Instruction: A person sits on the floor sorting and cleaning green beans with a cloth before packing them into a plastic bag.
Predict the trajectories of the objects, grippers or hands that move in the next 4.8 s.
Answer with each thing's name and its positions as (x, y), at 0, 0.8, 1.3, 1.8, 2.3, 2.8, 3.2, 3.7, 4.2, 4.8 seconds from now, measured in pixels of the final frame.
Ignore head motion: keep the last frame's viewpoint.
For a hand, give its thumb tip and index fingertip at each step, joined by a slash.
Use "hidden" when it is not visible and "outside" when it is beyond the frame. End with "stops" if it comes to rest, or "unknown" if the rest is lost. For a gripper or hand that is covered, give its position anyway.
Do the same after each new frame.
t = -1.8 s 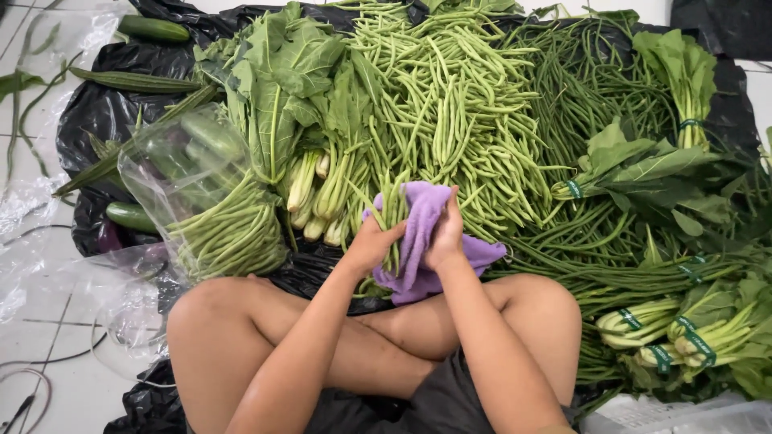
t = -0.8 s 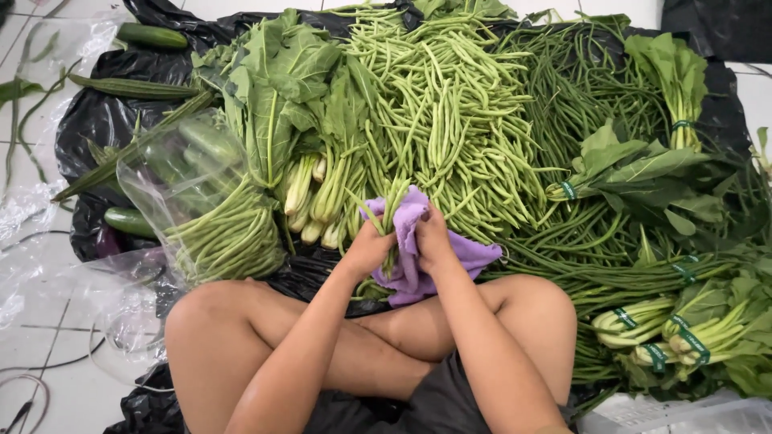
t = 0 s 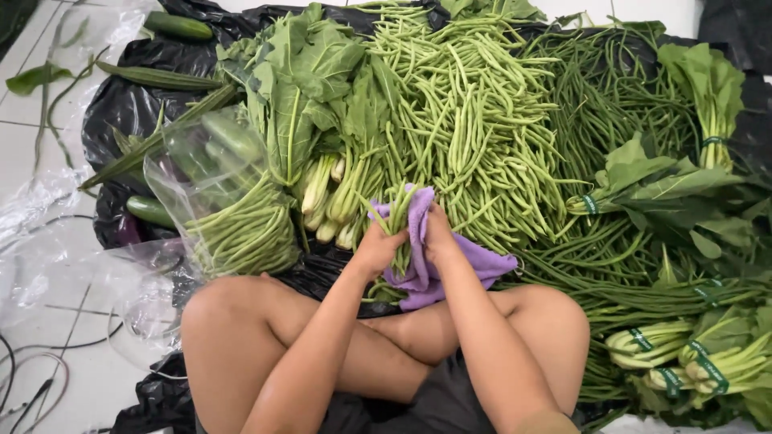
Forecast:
purple cloth: (432, 251) (433, 247) (480, 249) (459, 245) (447, 240) (437, 257) (438, 254) (459, 236) (443, 273) (456, 275)
handful of green beans: (396, 224) (392, 220) (457, 224) (426, 219) (411, 211) (395, 215) (407, 225) (399, 217) (382, 231) (380, 229)
left hand: (410, 230)/(412, 219) (414, 234)/(406, 221) (484, 241)/(469, 224) (446, 231)/(430, 224) (429, 213)/(412, 207) (408, 225)/(397, 211) (418, 238)/(408, 228) (413, 216)/(409, 214) (393, 231)/(395, 225) (393, 228)/(393, 227)
right hand: (414, 207)/(412, 202) (414, 217)/(416, 205) (450, 255)/(447, 243) (479, 269)/(471, 252) (418, 237)/(417, 223) (423, 223)/(419, 221) (434, 225)/(422, 234) (419, 230)/(429, 221) (388, 251)/(398, 222) (390, 249)/(404, 223)

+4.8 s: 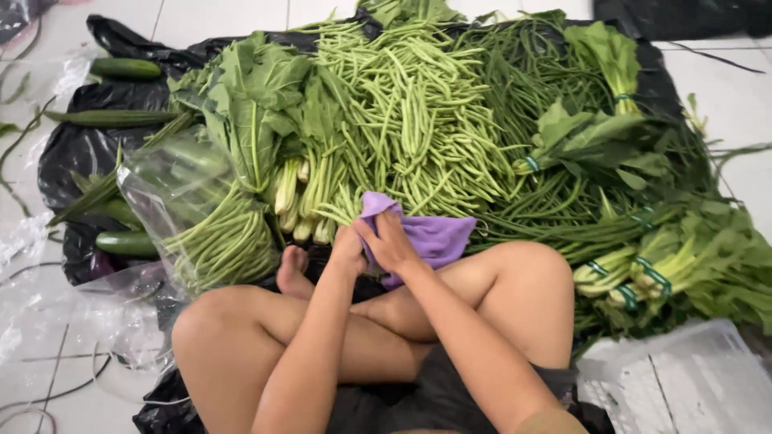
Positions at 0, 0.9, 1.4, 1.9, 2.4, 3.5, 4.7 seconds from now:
purple cloth: (417, 237) (424, 242) (399, 219) (409, 230) (407, 240) (408, 248) (399, 233)
handful of green beans: (347, 221) (361, 208) (341, 207) (348, 210) (327, 199) (314, 214) (330, 197)
left hand: (359, 217)/(359, 218) (379, 211)/(374, 211) (359, 196)/(359, 197) (361, 197)/(364, 204) (330, 182)/(330, 184) (314, 195)/(301, 193) (330, 176)/(333, 179)
right hand: (357, 223)/(366, 204) (384, 221)/(379, 201) (402, 221)/(389, 184) (366, 209)/(367, 194) (369, 239)/(361, 237) (360, 242)/(365, 248) (374, 215)/(380, 208)

